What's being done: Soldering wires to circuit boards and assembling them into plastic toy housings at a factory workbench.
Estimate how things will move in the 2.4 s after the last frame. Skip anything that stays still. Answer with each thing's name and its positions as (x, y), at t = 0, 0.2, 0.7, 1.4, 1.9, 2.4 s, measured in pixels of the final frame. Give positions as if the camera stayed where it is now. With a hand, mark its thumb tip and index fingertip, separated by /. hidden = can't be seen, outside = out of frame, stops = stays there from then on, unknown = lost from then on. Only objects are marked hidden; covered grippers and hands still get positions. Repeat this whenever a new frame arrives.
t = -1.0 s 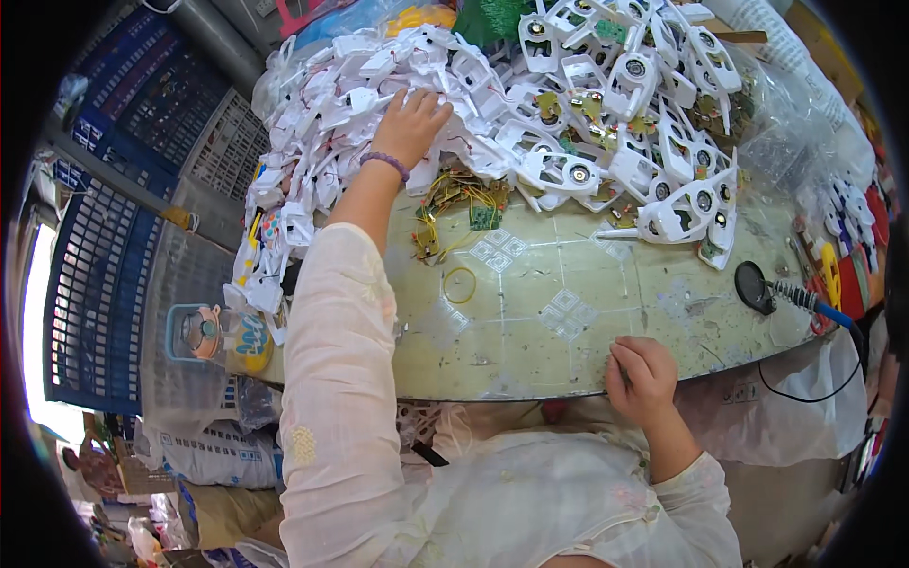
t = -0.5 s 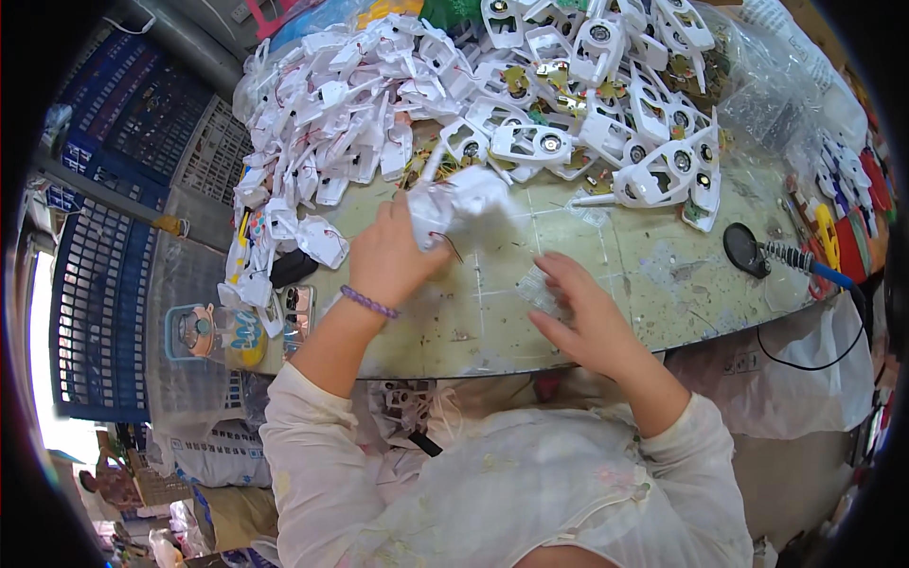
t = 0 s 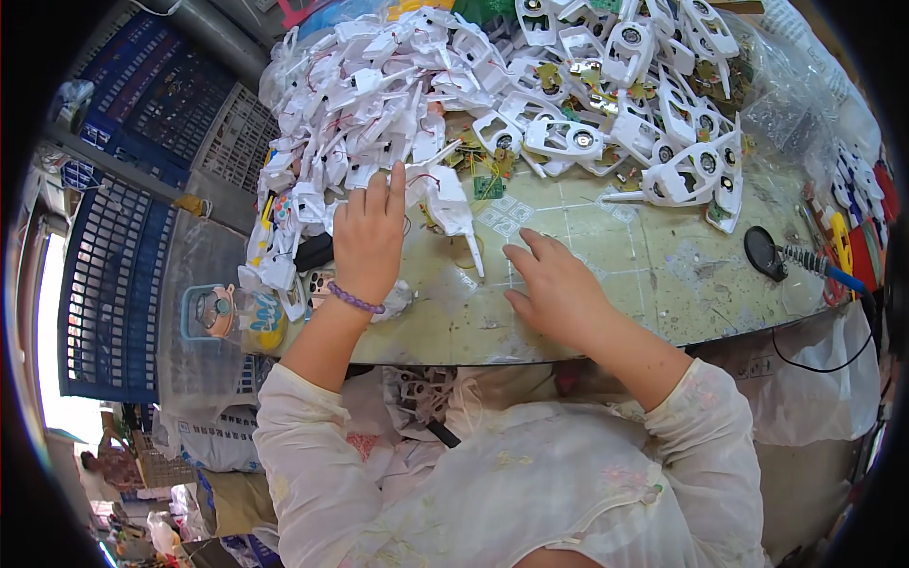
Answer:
white toy housing with battery box and wires: (449, 203) (452, 196) (443, 178) (457, 214) stops
white toy housing with battery box and wires: hidden hidden (366, 201) (585, 323) (596, 325) (596, 325)
white toy front shell with speaker: (687, 172) (687, 172) (687, 172) (687, 172) (731, 157) (714, 135)
left hand: (386, 220)/(396, 164) (384, 221)/(395, 164) (378, 230)/(337, 189) (564, 346)/(570, 281) (572, 356)/(579, 303) (595, 269)/(574, 187)
right hand: (511, 293)/(509, 246) (460, 245)/(463, 204) (441, 190)/(446, 178) (608, 309)/(601, 264) (716, 159)/(732, 124) (754, 188)/(744, 110)

